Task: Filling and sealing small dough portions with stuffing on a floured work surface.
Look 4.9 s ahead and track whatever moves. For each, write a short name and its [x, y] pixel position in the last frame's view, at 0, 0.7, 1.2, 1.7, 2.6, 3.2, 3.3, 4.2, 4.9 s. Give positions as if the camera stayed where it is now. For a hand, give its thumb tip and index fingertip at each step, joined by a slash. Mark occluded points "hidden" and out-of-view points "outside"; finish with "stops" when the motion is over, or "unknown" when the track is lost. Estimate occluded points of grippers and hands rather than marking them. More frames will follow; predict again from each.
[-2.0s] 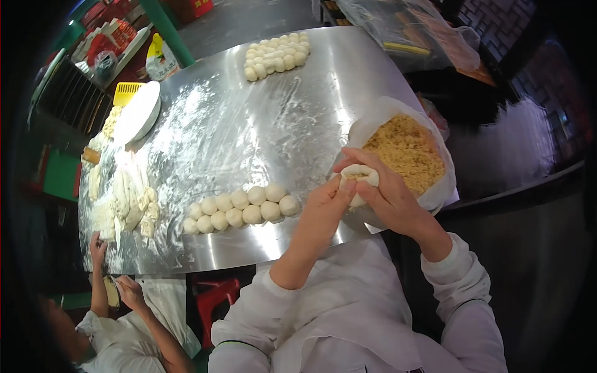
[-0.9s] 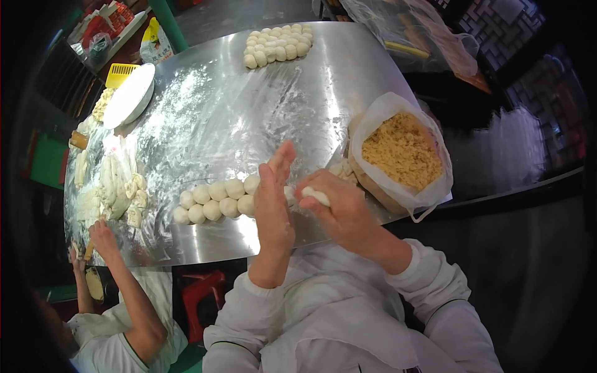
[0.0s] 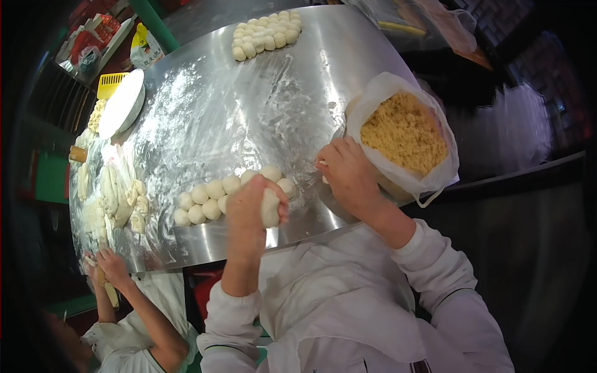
stuffed dough ball: [269, 207] [285, 171] stops
stuffed dough ball: [138, 222] [138, 222] [136, 226] [186, 176] [402, 129] [400, 133] [389, 130] [411, 129] [337, 152]
left hand: [261, 173]/[289, 191] [227, 167]/[228, 156] [137, 231]/[128, 224] [188, 178]/[183, 159] [401, 133]/[396, 127] [391, 136]/[393, 123] [385, 133]/[387, 122] [403, 135]/[409, 129] [330, 132]/[354, 135]
right hand: [317, 171]/[319, 164] [329, 178]/[329, 173] [321, 188]/[316, 169] [403, 131]/[404, 119] [406, 140]/[405, 126] [408, 137]/[411, 122] [414, 131]/[418, 120] [407, 128]/[396, 115] [338, 156]/[339, 134]

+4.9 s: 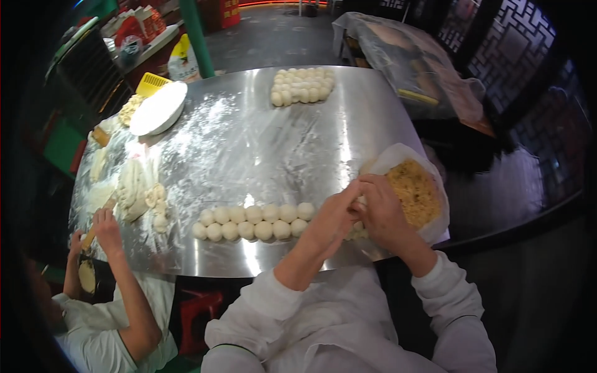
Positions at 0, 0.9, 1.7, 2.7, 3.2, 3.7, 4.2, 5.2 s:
stuffed dough ball: [360, 201] [329, 210] [275, 234] [218, 201] stops
stuffed dough ball: [160, 223] [160, 223] [160, 223] [146, 221] [348, 191] [415, 184] [395, 185] [405, 198]
left hand: [355, 186]/[372, 190] [321, 199]/[338, 186] [270, 203]/[291, 215] [151, 222]/[148, 216] [341, 189]/[345, 186] [410, 186]/[409, 185] [387, 189]/[393, 181] [390, 198]/[397, 192]
right hand: [357, 205]/[361, 188] [345, 184]/[335, 159] [338, 217]/[336, 208] [377, 208]/[383, 191] [406, 200]/[410, 189] [412, 197]/[414, 187] [402, 206]/[403, 203] [389, 209]/[397, 183]

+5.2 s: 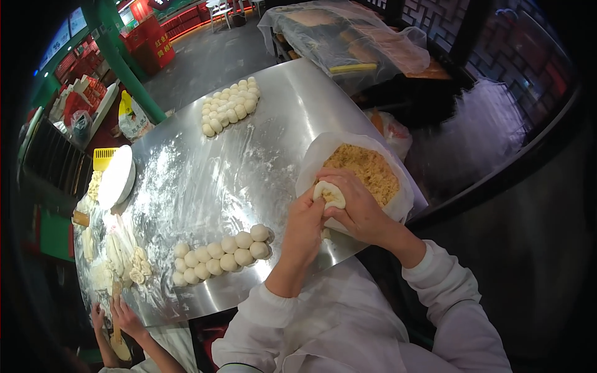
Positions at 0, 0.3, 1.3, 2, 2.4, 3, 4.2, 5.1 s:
stuffed dough ball: [329, 197] [319, 203] [269, 231] [192, 260] [192, 252] [193, 244] stops
stuffed dough ball: hidden hidden hidden hidden hidden [138, 262] [316, 191] [341, 180]
left hand: [325, 196]/[335, 185] [321, 201]/[334, 196] [253, 227]/[285, 232] [180, 265]/[200, 246] [142, 281]/[141, 273] [142, 271]/[138, 266] [321, 190]/[324, 180] [339, 180]/[347, 165]
right hand: [324, 210]/[324, 179] [315, 209]/[313, 190] [267, 236]/[274, 225] [206, 267]/[196, 251] [195, 251]/[199, 241] [282, 306]/[262, 295] [355, 182]/[350, 169] [346, 197]/[347, 162]

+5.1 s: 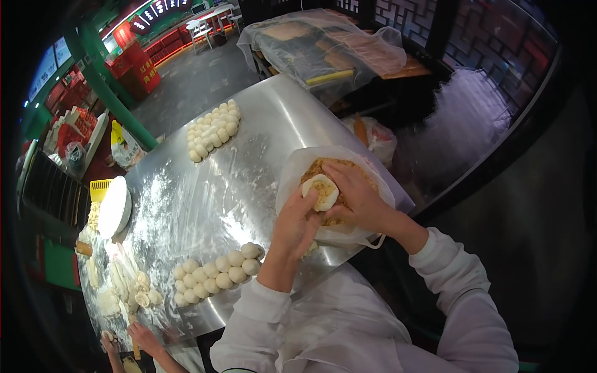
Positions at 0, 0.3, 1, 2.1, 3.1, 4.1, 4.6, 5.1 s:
stuffed dough ball: [320, 192] [325, 199] [278, 230] [235, 268] hidden [199, 260] stops
stuffed dough ball: hidden hidden hidden hidden [143, 271] [150, 255] [272, 213] [317, 198]
left hand: [316, 193]/[324, 177] [320, 196]/[329, 189] [281, 228]/[292, 224] [224, 249]/[249, 239] [201, 236]/[200, 231] [152, 251]/[145, 246] [282, 205]/[291, 200] [326, 193]/[330, 184]
right hand: [327, 208]/[324, 174] [319, 207]/[316, 186] [282, 238]/[275, 223] [234, 251]/[232, 227] [281, 256]/[278, 249] [344, 199]/[338, 184] [340, 192]/[335, 180] [344, 193]/[340, 182]

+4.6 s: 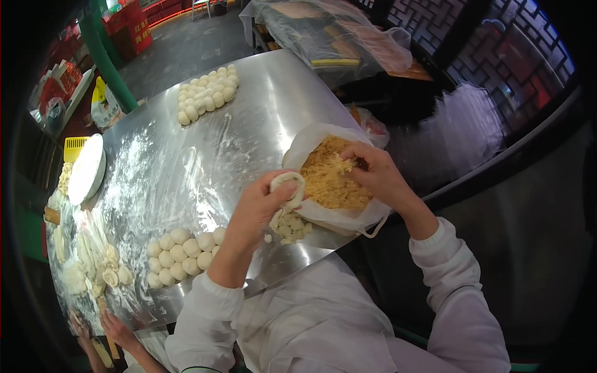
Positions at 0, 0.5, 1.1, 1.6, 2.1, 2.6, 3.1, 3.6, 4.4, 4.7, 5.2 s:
stuffed dough ball: [287, 188] [329, 178] [329, 186] [274, 218] [267, 220] [241, 244] [249, 264] [225, 258] [194, 230] stops
stuffed dough ball: hidden hidden hidden hidden hidden hidden [119, 251] [119, 251] [119, 251] [124, 246] [175, 219]
left hand: [290, 182]/[296, 177] [333, 175]/[335, 166] [318, 184]/[330, 171] [272, 215]/[286, 206] [248, 219]/[284, 222] [213, 225]/[238, 190] [225, 232]/[260, 240] [207, 234]/[234, 236] [153, 212]/[151, 204] [127, 246]/[121, 235] [169, 215]/[176, 202]
right hand: [348, 176]/[344, 163] [353, 177]/[350, 165] [316, 204]/[321, 166] [276, 216]/[268, 201] [267, 227]/[271, 212] [242, 236]/[222, 210] [253, 236]/[252, 224] [271, 228]/[269, 225] [283, 228]/[280, 221] [282, 232]/[276, 216] [325, 193]/[315, 181]

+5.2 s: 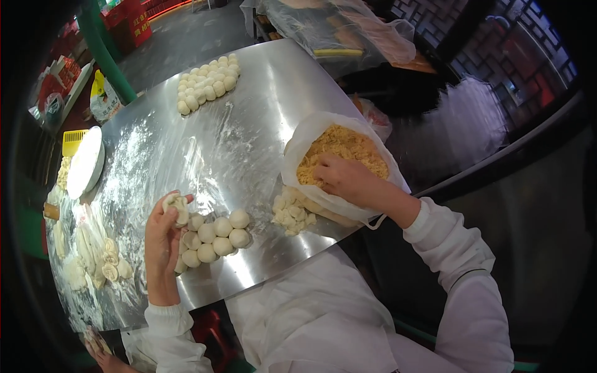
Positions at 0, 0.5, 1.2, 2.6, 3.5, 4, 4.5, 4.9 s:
stuffed dough ball: [175, 208] [351, 186] [363, 162] [322, 195] [235, 240] [186, 271] [227, 275] [181, 205]
left hand: [169, 205]/[176, 192] [338, 188]/[340, 176] [338, 166]/[337, 158] [316, 187]/[326, 183] [220, 213]/[257, 214] [214, 223]/[249, 209] [230, 237]/[260, 248] [211, 186]/[207, 176]
right hand: [328, 184]/[318, 171] [346, 167]/[343, 156] [340, 174]/[336, 156] [318, 187]/[309, 174] [258, 229]/[261, 215] [242, 221]/[232, 191] [261, 234]/[256, 230] [275, 226]/[270, 208]

